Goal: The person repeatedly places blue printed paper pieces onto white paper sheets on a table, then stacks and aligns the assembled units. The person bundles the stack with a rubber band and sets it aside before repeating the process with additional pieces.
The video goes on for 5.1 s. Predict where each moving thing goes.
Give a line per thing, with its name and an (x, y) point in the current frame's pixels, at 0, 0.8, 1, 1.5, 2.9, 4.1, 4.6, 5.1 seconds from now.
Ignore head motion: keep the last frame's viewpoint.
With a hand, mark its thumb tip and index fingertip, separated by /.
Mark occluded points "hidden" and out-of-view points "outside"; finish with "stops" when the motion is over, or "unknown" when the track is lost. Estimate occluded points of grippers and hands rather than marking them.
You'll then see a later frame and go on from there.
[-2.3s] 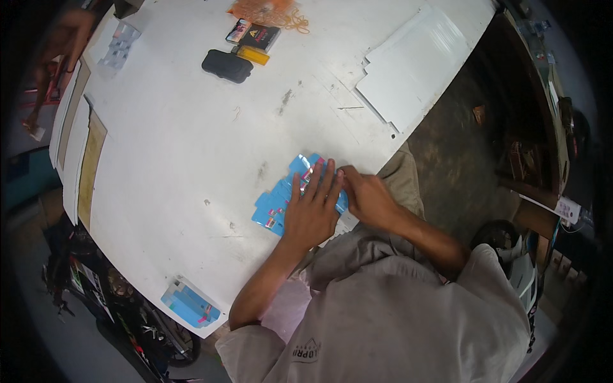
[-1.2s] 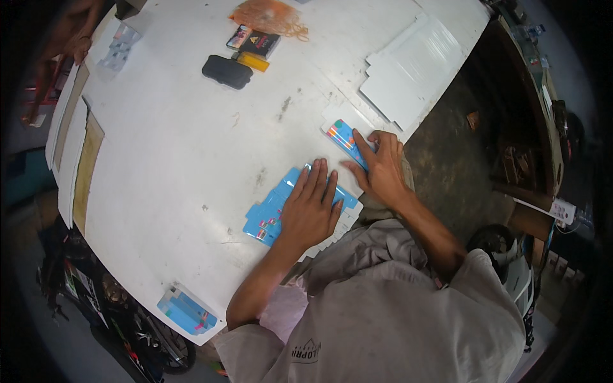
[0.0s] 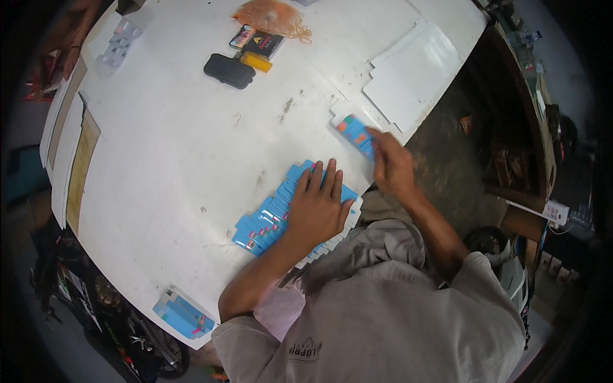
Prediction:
blue and white carton blank: hidden (396, 97) (366, 137) (340, 172) hidden hidden hidden hidden
blue and white carton blank: hidden hidden hidden hidden hidden (400, 89) (340, 187) hidden
left hand: (349, 207)/(338, 171) (348, 207)/(341, 173) (346, 204)/(338, 172) (346, 203)/(347, 168) (349, 205)/(344, 173) (353, 206)/(348, 171) stops
right hand: (371, 149)/(368, 127) (385, 131)/(387, 115) (377, 143)/(377, 123) (361, 155)/(362, 149) (372, 150)/(372, 127) (393, 118)/(397, 99) (360, 180)/(353, 167) (362, 163)/(365, 143)

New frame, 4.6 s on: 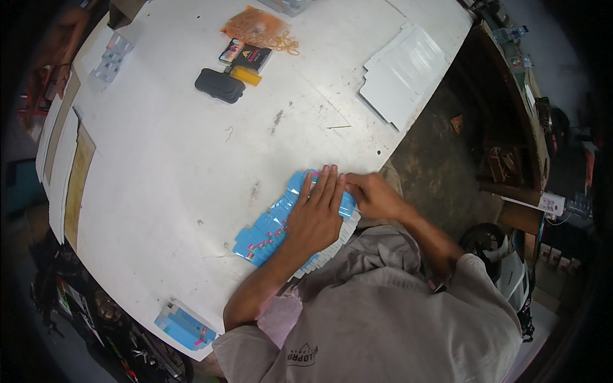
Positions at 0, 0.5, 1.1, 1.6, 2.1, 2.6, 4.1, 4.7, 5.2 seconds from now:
left hand: (341, 209)/(339, 176) (339, 209)/(343, 176) (345, 210)/(345, 179) (342, 211)/(337, 184) (344, 211)/(342, 183) (339, 214)/(340, 178) (344, 197)/(342, 167) (348, 194)/(344, 164) (347, 189)/(348, 159)
right hand: (353, 186)/(345, 175) (354, 170)/(356, 150) (365, 156)/(360, 139) (378, 127)/(375, 110) (392, 109)/(392, 94) (366, 154)/(365, 138) (375, 129)/(376, 107) (375, 125)/(376, 108) (364, 138)/(364, 118)

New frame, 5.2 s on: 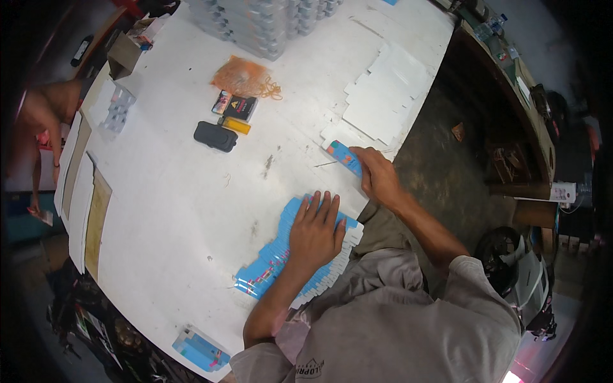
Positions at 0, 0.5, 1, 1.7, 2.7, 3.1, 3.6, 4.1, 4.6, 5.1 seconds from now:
stack of white carton blanks: (391, 88) (391, 88) (391, 88) (391, 88) (391, 88) (391, 88) (391, 88) (391, 88) (401, 81) (370, 107)
blue and white carton blank: (350, 158) (332, 208) hidden hidden hidden hidden hidden hidden hidden hidden
blue and white carton blank: hidden (374, 114) (341, 217) hidden hidden hidden hidden hidden hidden hidden
blue and white carton blank: hidden hidden hidden hidden (359, 153) (341, 222) hidden hidden hidden hidden
blue and white carton blank: hidden hidden hidden hidden (356, 125) (356, 125) (334, 180) hidden hidden hidden
left hand: (339, 220)/(337, 192) (339, 235)/(337, 194) (341, 233)/(338, 195) (338, 229)/(339, 195) (347, 229)/(334, 200) (341, 232)/(337, 198) (341, 228)/(338, 198) (339, 235)/(340, 199) (342, 231)/(334, 203) (347, 228)/(335, 203)
right hand: (353, 169)/(350, 150) (362, 139)/(366, 125) (349, 206)/(344, 199) (345, 202)/(337, 182) (362, 167)/(360, 142) (350, 201)/(346, 196) (348, 194)/(340, 178) (345, 212)/(338, 209) (398, 76)/(416, 50) (361, 146)/(366, 110)

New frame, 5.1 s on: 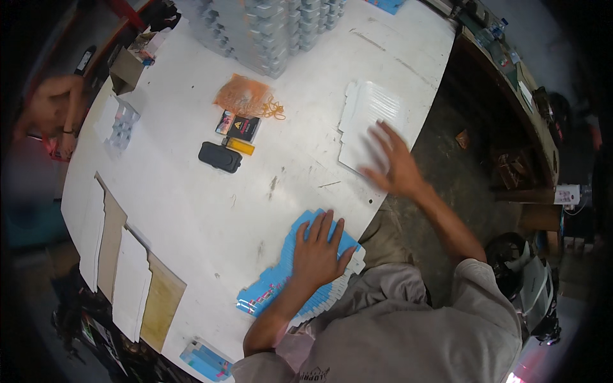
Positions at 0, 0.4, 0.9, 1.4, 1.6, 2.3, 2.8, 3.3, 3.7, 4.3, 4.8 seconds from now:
fanned bunch of blue carton blanks: (294, 266) (295, 267) (290, 274) stops
blue and white carton blank: hidden hidden (351, 203) (342, 203) (342, 202) (330, 243) hidden hidden hidden hidden hidden
blue and white carton blank: hidden hidden hidden hidden hidden hidden hidden (370, 213) (389, 216) (331, 197) (335, 193)
left hand: (351, 246)/(340, 222) (343, 241)/(338, 211) (342, 251)/(331, 224) (336, 247)/(326, 223) (337, 246)/(326, 223) (337, 249)/(332, 222) (337, 249)/(332, 220) (341, 247)/(331, 227) (340, 246)/(333, 226) (340, 247)/(332, 228) (339, 246)/(334, 223)
right hand: (365, 164)/(371, 128) (355, 201)/(350, 185) (341, 231)/(347, 206) (344, 223)/(347, 195) (346, 222)/(345, 202) (369, 177)/(363, 162) (351, 218)/(345, 207) (359, 222)/(371, 199) (385, 230)/(393, 216) (350, 221)/(346, 200) (342, 202)/(342, 184)

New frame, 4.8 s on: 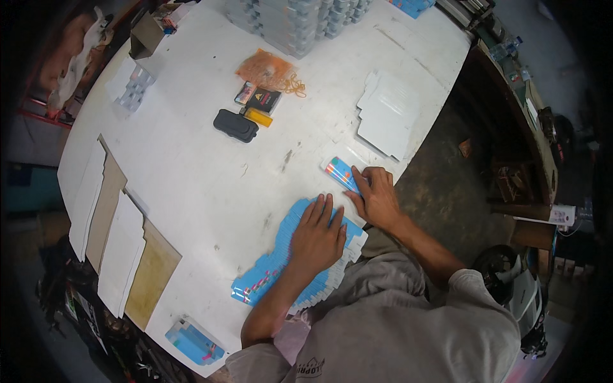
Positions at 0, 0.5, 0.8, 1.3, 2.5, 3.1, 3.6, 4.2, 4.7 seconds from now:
blue and white carton blank: (347, 174) (341, 207) hidden hidden hidden hidden hidden hidden hidden
blue and white carton blank: hidden hidden hidden hidden (364, 176) (366, 173) (342, 194) hidden hidden
right hand: (352, 184)/(354, 167) (360, 188)/(358, 182) (358, 210)/(356, 208) (363, 178)/(363, 161) (369, 180)/(368, 161) (347, 194)/(357, 175) (355, 203)/(352, 190) (360, 187)/(353, 173) (373, 165)/(368, 147)

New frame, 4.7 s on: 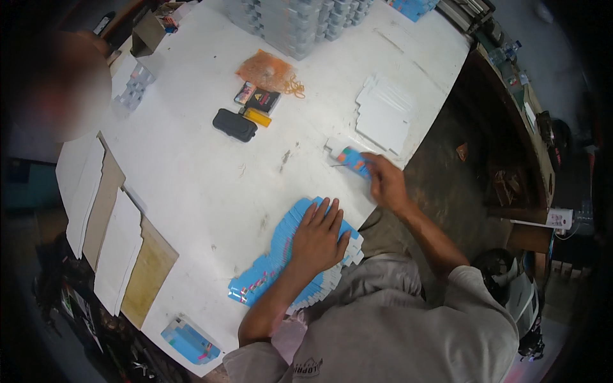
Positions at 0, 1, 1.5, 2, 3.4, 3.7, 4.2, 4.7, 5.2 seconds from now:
blue and white carton blank: hidden (353, 163) (324, 212) hidden hidden hidden hidden hidden hidden
blue and white carton blank: hidden hidden (380, 122) (362, 154) hidden hidden hidden hidden hidden
blue and white carton blank: hidden hidden hidden hidden (347, 179) (353, 172) (336, 227) hidden hidden
right hand: (369, 166)/(363, 149) (349, 183)/(348, 159) (370, 154)/(374, 139) (374, 162)/(369, 143) (346, 209)/(343, 186) (346, 190)/(350, 167) (378, 149)/(375, 132) (355, 201)/(351, 192) (347, 217)/(337, 211)

